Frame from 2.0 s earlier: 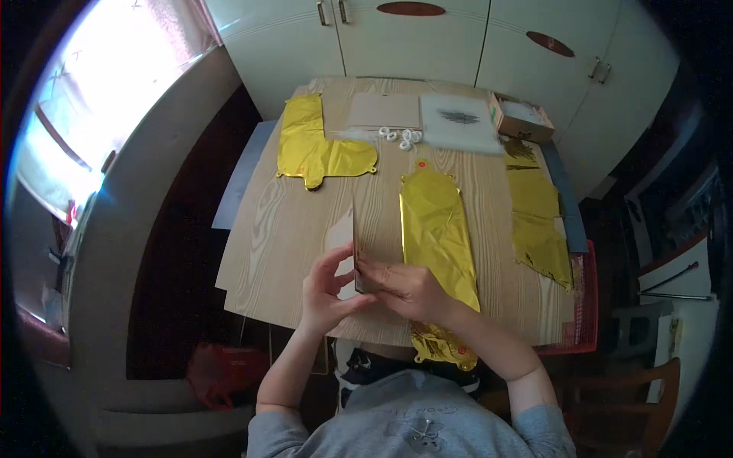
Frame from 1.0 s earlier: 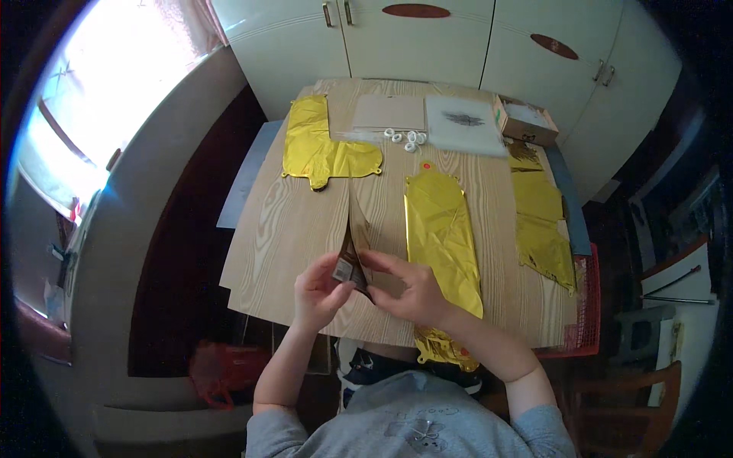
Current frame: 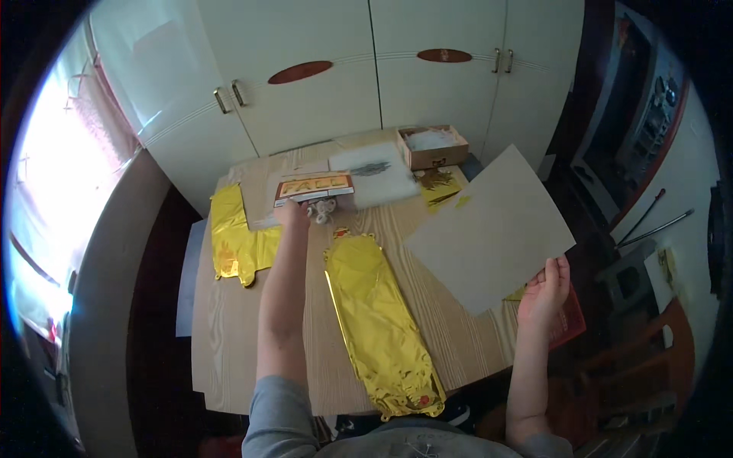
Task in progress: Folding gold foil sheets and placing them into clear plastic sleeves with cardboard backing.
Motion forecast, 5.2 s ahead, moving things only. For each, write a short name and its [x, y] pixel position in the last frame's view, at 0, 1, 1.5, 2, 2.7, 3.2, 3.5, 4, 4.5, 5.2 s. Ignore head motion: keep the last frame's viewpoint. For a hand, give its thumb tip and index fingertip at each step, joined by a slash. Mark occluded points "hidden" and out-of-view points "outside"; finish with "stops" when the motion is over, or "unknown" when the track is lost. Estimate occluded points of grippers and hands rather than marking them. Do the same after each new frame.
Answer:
FALL printed cardboard card: [493, 230] [364, 293] [364, 298] [364, 296] [364, 297] stops
long gold foil balloon sheets: [379, 321] [379, 321] [379, 321] [379, 321] [379, 321] [379, 321] [379, 321] [379, 321] [379, 321] [379, 344]
left hand: [291, 198]/[281, 191] [322, 310]/[317, 295] [337, 314]/[317, 281] [352, 326]/[354, 303] [357, 332]/[360, 311] [357, 334]/[362, 314] stops
right hand: [551, 260]/[554, 249] [406, 282]/[419, 241] [399, 292]/[399, 268] [398, 295]/[398, 269] [397, 297]/[400, 268] [394, 308]/[399, 269] [395, 309]/[400, 270] [395, 309]/[401, 272] [394, 325]/[395, 280] [433, 382]/[422, 381]

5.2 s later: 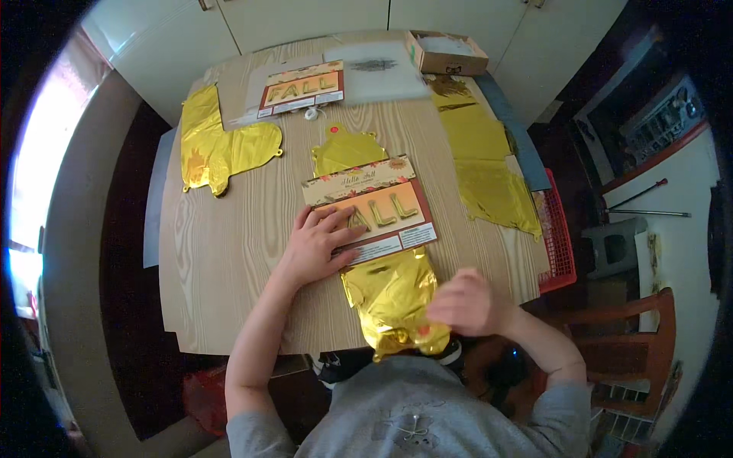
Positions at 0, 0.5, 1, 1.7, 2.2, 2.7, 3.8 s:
FALL printed cardboard card: [369, 211] [368, 212] [373, 255] [371, 270] stops
long gold foil balloon sheets: [383, 267] [365, 208] [368, 248] [368, 257] [367, 255] stops
left hand: [353, 252]/[361, 230] [333, 247]/[340, 235] [333, 298]/[340, 283] [406, 354]/[406, 316] [409, 361]/[411, 311] [406, 361]/[414, 313] [420, 364]/[420, 306]
right hand: [441, 318]/[430, 316] [386, 175]/[390, 163] [393, 227]/[392, 212] [393, 241]/[389, 222] [402, 268]/[399, 203] [408, 268]/[396, 201] [394, 194]/[399, 171]

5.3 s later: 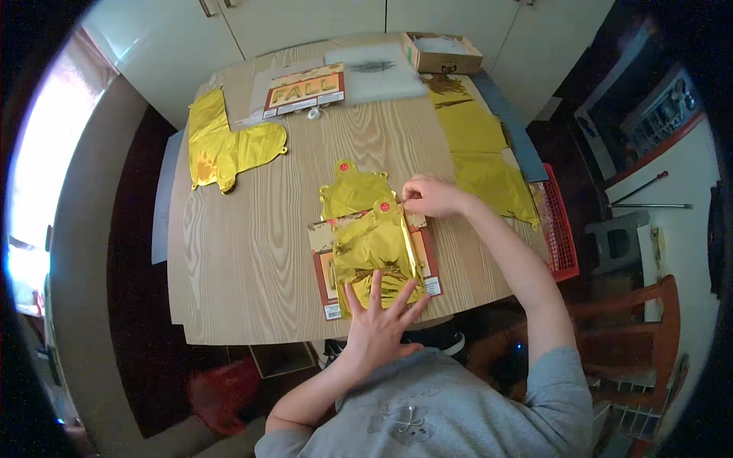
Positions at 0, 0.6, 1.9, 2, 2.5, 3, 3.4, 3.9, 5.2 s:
FALL printed cardboard card: [372, 260] [449, 107] [446, 169] stops
left hand: [418, 350]/[429, 296] [415, 351]/[423, 296] [417, 348]/[425, 296] [417, 348]/[426, 296] [360, 329]/[330, 292] [355, 329]/[333, 298] [355, 329]/[332, 299] [419, 352]/[413, 308] [416, 348]/[414, 296]
right hand: [406, 204]/[409, 200] [514, 134]/[512, 134] [416, 245]/[410, 233] [417, 247]/[412, 236] [411, 253]/[412, 246] [403, 250]/[409, 254] [407, 252]/[413, 250] [407, 256]/[403, 243] [390, 257]/[372, 229]

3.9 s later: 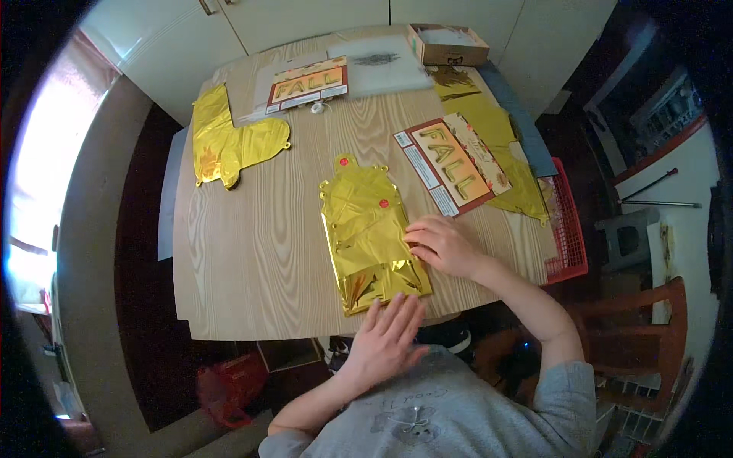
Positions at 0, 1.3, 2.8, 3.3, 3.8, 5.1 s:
left hand: [423, 350]/[418, 306] [420, 346]/[419, 293] [420, 346]/[421, 291] [417, 347]/[412, 289] stops
right hand: [413, 252]/[408, 239] [395, 253]/[377, 224] [341, 225]/[320, 197] [418, 301]/[408, 233] [407, 259]/[402, 204] [460, 149]/[472, 123]

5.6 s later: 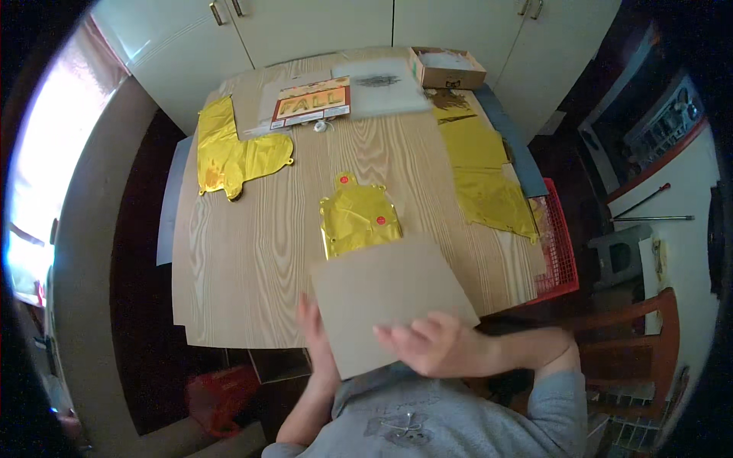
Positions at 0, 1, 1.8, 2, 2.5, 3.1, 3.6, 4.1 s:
FALL printed cardboard card: [392, 302] [377, 293] stops
long gold foil balloon sheets: [362, 227] [362, 227] [362, 227] [362, 227] [362, 227] [356, 210] stops
left hand: [344, 320]/[330, 296] [378, 310]/[373, 276] stops
right hand: [407, 348]/[383, 326] [405, 262]/[400, 238] [395, 247]/[392, 204] [396, 246]/[392, 203] [395, 246]/[392, 204] [386, 231]/[389, 196] [375, 225]/[377, 181] [374, 223]/[379, 198]

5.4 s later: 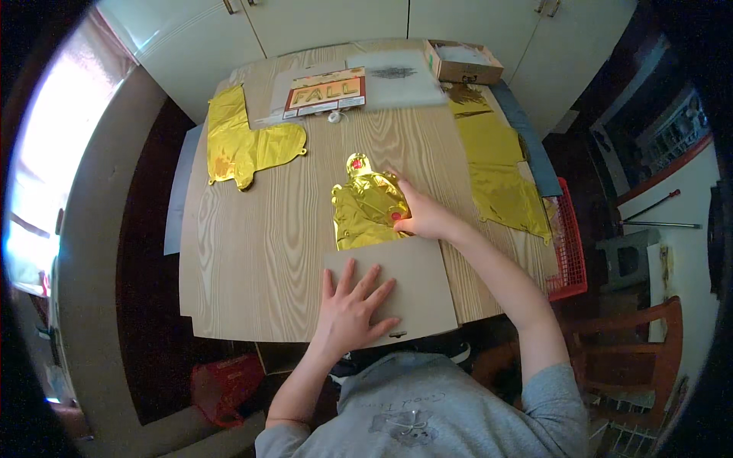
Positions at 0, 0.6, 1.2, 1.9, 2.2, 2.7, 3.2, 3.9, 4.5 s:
long gold foil balloon sheets: [371, 210] [372, 206] [380, 268] [381, 269] [381, 268] [386, 269] [393, 274] stops
left hand: [395, 320]/[391, 281] [395, 315]/[389, 277] [389, 318]/[383, 285] [385, 318]/[379, 288] [386, 318]/[379, 288] [341, 298]/[340, 284] [400, 287]/[378, 240] [388, 292]/[357, 243] [405, 253]/[409, 212]
right hand: [397, 228]/[395, 169] [397, 228]/[393, 181] [407, 247]/[400, 240] [412, 264]/[403, 259] [416, 268]/[406, 262] [418, 273]/[409, 262] [421, 282]/[406, 260] [402, 282]/[403, 240] [402, 289]/[405, 241]

